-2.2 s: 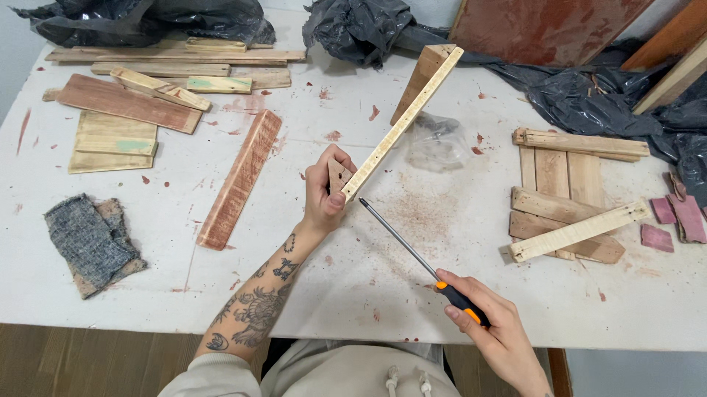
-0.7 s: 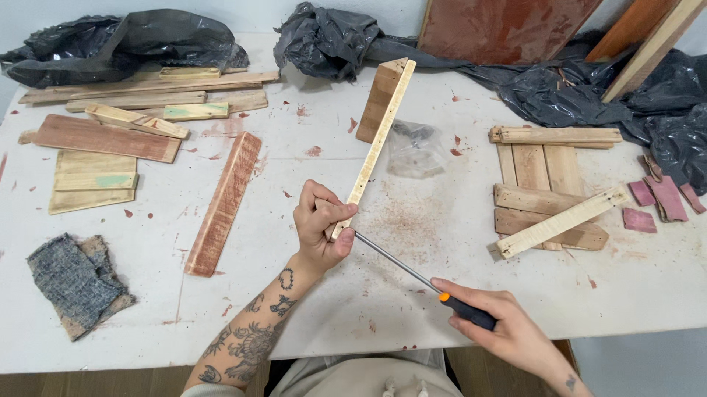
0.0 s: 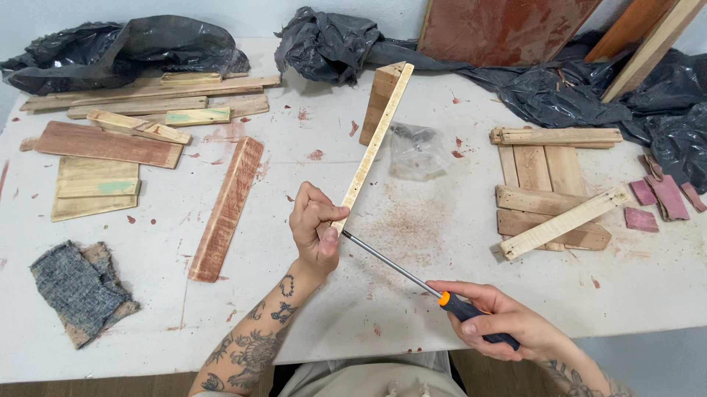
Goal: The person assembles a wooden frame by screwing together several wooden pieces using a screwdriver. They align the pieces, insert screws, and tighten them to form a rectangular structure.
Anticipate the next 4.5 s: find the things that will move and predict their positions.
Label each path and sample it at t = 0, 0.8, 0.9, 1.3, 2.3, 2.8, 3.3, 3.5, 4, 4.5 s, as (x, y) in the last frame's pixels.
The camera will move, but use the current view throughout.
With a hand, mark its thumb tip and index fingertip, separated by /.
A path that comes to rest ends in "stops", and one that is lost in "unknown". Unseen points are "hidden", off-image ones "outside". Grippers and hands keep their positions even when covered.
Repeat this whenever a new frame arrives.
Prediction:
black and orange screwdriver: (431, 290) (438, 288) (438, 285) (432, 276) (446, 278) (443, 249) (442, 268) (448, 268) (441, 258) (443, 276)
long pale wooden slat: (373, 148) (369, 153) (368, 152) (365, 148) (365, 143) stops
triangular wooden block: (379, 104) (378, 103) (378, 103) (374, 100) (371, 97) (363, 97) stops
left hand: (335, 226)/(347, 214) (345, 218)/(339, 214) (344, 218)/(339, 213) (342, 212)/(336, 209) (347, 211)/(342, 204) stops
right hand: (465, 330)/(428, 287) (464, 327)/(431, 279) (466, 325)/(433, 277) (468, 316)/(434, 271) (482, 312)/(437, 290) (493, 278)/(466, 242) (495, 298)/(457, 273) (488, 312)/(451, 280) (485, 291)/(467, 251) (479, 316)/(454, 302)

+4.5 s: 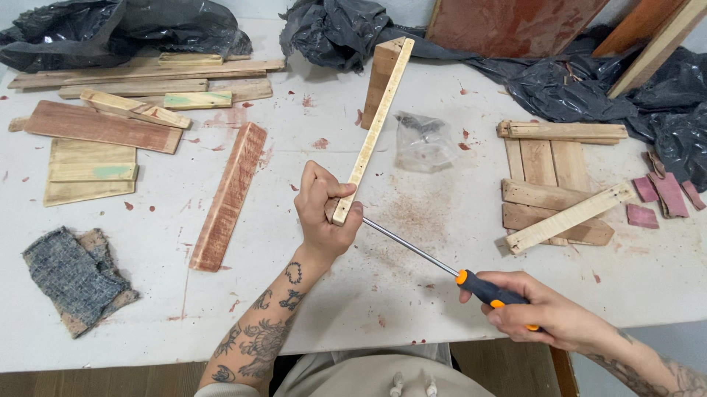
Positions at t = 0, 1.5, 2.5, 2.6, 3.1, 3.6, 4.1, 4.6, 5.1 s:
triangular wooden block: (331, 210) (324, 210) (321, 210) stops
left hand: (355, 199)/(349, 192) (352, 199)/(344, 189) (348, 198)/(339, 188) stops
right hand: (488, 312)/(461, 297) (494, 292)/(466, 268) (519, 296)/(478, 264) (511, 296)/(472, 264) (498, 293)/(472, 268) (485, 295)/(455, 276) (502, 298)/(472, 255) (502, 282)/(483, 265) (498, 284)/(478, 269)

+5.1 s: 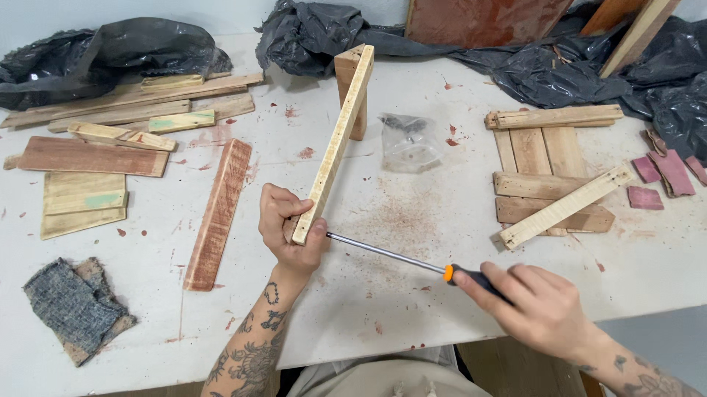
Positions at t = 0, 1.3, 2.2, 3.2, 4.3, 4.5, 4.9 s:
black and orange screwdriver: (429, 267) (407, 280) (417, 281) (409, 284) (417, 284) stops
triangular wooden block: (291, 230) (298, 233) (302, 234) (303, 235) (311, 237) stops
left hand: (319, 216)/(310, 206) (307, 211)/(296, 201) (314, 214)/(303, 204) (315, 215)/(304, 205) (293, 221)/(304, 206) (298, 223)/(304, 206) (292, 218)/(303, 206)
right hand: (482, 290)/(460, 276) (452, 314)/(448, 285) (458, 317)/(459, 278) (465, 306)/(437, 289) (453, 324)/(442, 292) (466, 317)/(442, 293) (452, 322)/(445, 291)

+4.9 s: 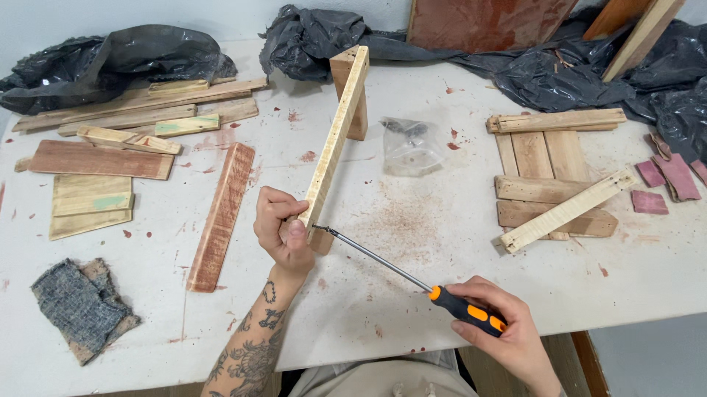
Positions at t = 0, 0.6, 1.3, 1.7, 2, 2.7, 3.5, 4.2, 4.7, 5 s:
black and orange screwdriver: (419, 282) (417, 282) (420, 282) (418, 279) (422, 283) (438, 260) (443, 263) (444, 262) (479, 242) (422, 198)
triangular wooden block: (313, 237) (300, 232) (301, 234) (298, 233) (297, 234) (298, 236) (299, 230) stops
small black screw: (321, 228) (324, 225) (325, 223) (325, 222) (325, 223) (327, 228) (328, 225) (330, 226) (414, 215) (399, 90)
left hand: (294, 219)/(305, 208) (309, 234)/(296, 185) (309, 231)/(307, 202) (308, 230)/(305, 202) (310, 231)/(306, 204) (311, 233)/(308, 205) (312, 228)/(306, 200) (315, 230)/(308, 203) (330, 230)/(316, 205) (333, 231)/(316, 203)
right hand: (452, 324)/(446, 294) (469, 314)/(446, 293) (468, 315)/(450, 292) (472, 314)/(450, 289) (458, 321)/(452, 291) (500, 279)/(477, 255) (492, 295)/(482, 248) (509, 292)/(483, 266) (487, 250)/(495, 255) (404, 238)/(416, 249)

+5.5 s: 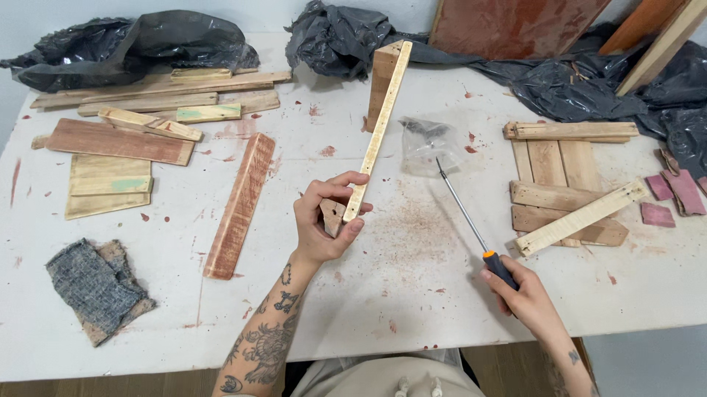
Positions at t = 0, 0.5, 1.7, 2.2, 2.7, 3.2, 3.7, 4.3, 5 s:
black and orange screwdriver: (478, 237) (467, 205) (312, 261) (326, 264) (335, 268) (518, 217) (462, 86) (457, 116) (506, 91)
long pale wooden slat: (379, 131) (376, 129) (366, 120) (372, 121) (370, 114) (333, 135) (309, 155) (299, 132) (393, 192)
triangular wooden block: (333, 217) (329, 214) (319, 210) (330, 216) (339, 230) (494, 207) (477, 108) (482, 115) (482, 115)
triangular wooden block: (382, 86) (379, 83) (373, 81) (385, 81) (392, 77) (348, 93) (325, 98) (321, 67) (436, 117)
left hand: (368, 220)/(350, 195) (366, 218)/(349, 194) (356, 205)/(337, 178) (356, 205)/(349, 181) (303, 225)/(338, 175) (348, 202)/(343, 191) (348, 191)/(324, 181) (325, 194)/(330, 185) (367, 262)/(374, 249)
right hand: (486, 274)/(488, 282) (484, 232)/(483, 201) (332, 238)/(339, 229) (332, 258)/(331, 249) (342, 255)/(350, 253) (445, 244)/(473, 237) (468, 129)/(489, 116) (462, 153)/(465, 148) (454, 131)/(456, 113)

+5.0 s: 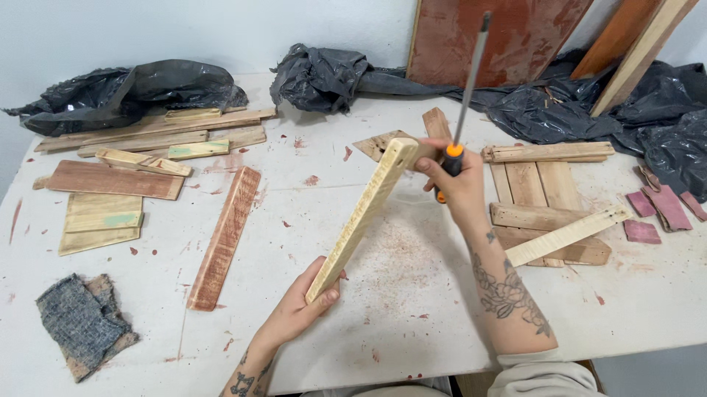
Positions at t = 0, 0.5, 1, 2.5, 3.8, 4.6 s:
black and orange screwdriver: (461, 124) (403, 194) (419, 176) (519, 281) (458, 243) (489, 262)
long pale wooden slat: (361, 221) (383, 208) (399, 187) (386, 201) (355, 193) (370, 203)
triangular wooden block: (398, 149) (368, 184) (382, 162) (368, 186) (331, 178) (352, 184)
left hand: (338, 291)/(347, 277) (371, 259)/(376, 256) (355, 232)/(333, 174) (400, 203)/(385, 152) (367, 178)/(336, 144) (386, 197)/(364, 161)
right hand: (416, 161)/(418, 144) (364, 253)/(362, 208) (357, 234)/(372, 204) (549, 329)/(533, 281) (496, 285)/(481, 244) (540, 300)/(513, 265)

